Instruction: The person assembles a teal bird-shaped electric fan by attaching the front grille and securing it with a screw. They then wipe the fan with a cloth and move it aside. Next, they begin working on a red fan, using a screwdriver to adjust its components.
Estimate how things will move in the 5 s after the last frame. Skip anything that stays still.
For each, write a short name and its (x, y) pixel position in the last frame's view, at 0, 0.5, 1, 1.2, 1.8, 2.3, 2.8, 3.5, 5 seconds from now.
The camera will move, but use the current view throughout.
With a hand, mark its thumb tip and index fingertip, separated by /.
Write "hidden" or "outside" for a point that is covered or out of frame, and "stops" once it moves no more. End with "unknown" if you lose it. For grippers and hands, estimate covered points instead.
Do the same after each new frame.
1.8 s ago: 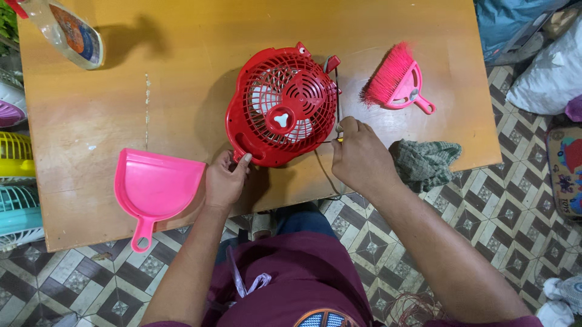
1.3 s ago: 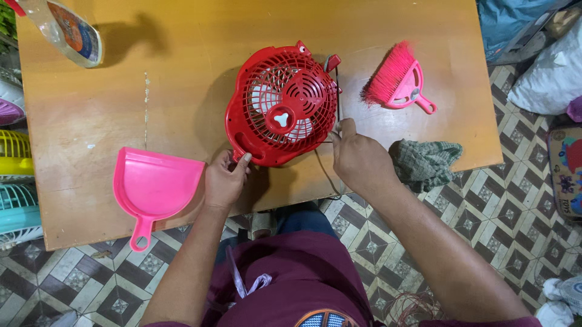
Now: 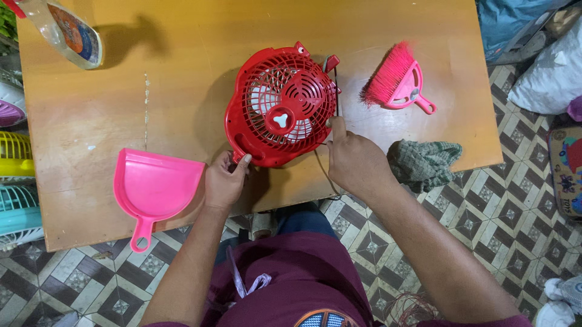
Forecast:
yellow and black screwdriver: (327, 143) (327, 142) (328, 142) (328, 142) (339, 140) (319, 177) (308, 176) (307, 174) (316, 182)
left hand: (249, 156)/(245, 159) (249, 155)/(246, 159) (248, 157)/(245, 161) (248, 157)/(245, 162) (249, 157)/(245, 161) (252, 163)/(252, 166) (248, 163)/(255, 170) (245, 165)/(251, 172) (232, 163)/(249, 159)
right hand: (328, 148)/(335, 130) (330, 141)/(338, 120) (325, 142)/(340, 124) (332, 146)/(336, 121) (336, 146)/(340, 125) (313, 173)/(319, 169) (298, 178)/(311, 176) (297, 172)/(317, 182) (313, 187)/(318, 177)

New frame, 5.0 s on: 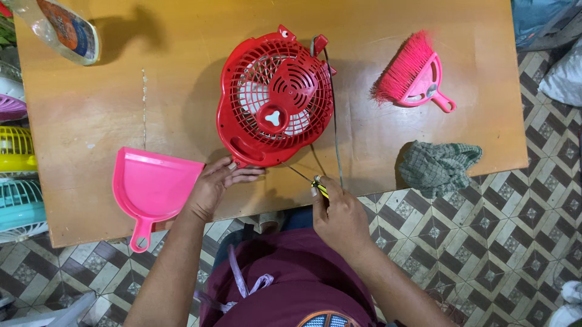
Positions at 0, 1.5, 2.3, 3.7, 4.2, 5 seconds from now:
red electric fan: (275, 98) (262, 98) (256, 98) (245, 101) (241, 105) (248, 102)
yellow and black screwdriver: (317, 185) (301, 189) (285, 166) (307, 161) (287, 152) hidden
left hand: (233, 163)/(251, 159) (231, 148)/(231, 141) (232, 148)/(226, 136) (236, 151)/(232, 148) (242, 153)/(216, 132) (293, 151)/(283, 147)
right hand: (315, 190)/(320, 180) (299, 196)/(307, 188) (289, 179)/(297, 177) (297, 146)/(317, 158) (270, 156)/(292, 146) (253, 186)/(256, 172)

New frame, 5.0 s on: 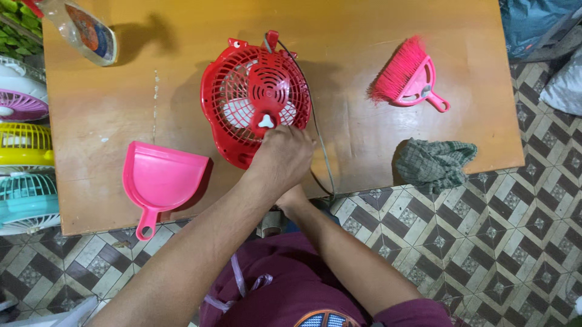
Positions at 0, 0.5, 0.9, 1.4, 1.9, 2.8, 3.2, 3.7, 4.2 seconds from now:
red electric fan: (256, 103) (259, 97) (259, 97) (261, 97) (262, 95) (265, 92) (262, 89) (259, 83) (256, 92)
gray fan power cord: (316, 122) (316, 122) (316, 122) (316, 122) (316, 122) (316, 122) (316, 122) (346, 72) (366, 44)
left hand: (299, 148)/(290, 144) (298, 149)/(301, 140) (301, 147)/(301, 134) (310, 148)/(301, 129) (301, 158)/(298, 147) (306, 143)/(292, 141) (298, 142)/(294, 134) (298, 147)/(288, 134) (309, 135)/(287, 141)
right hand: (260, 185)/(263, 172) (335, 145)/(339, 160) (341, 141)/(355, 107) (345, 143)/(354, 114) (347, 143)/(356, 116) (352, 148)/(350, 125) (349, 145)/(347, 120) (375, 89)/(380, 92) (325, 116)/(331, 105)

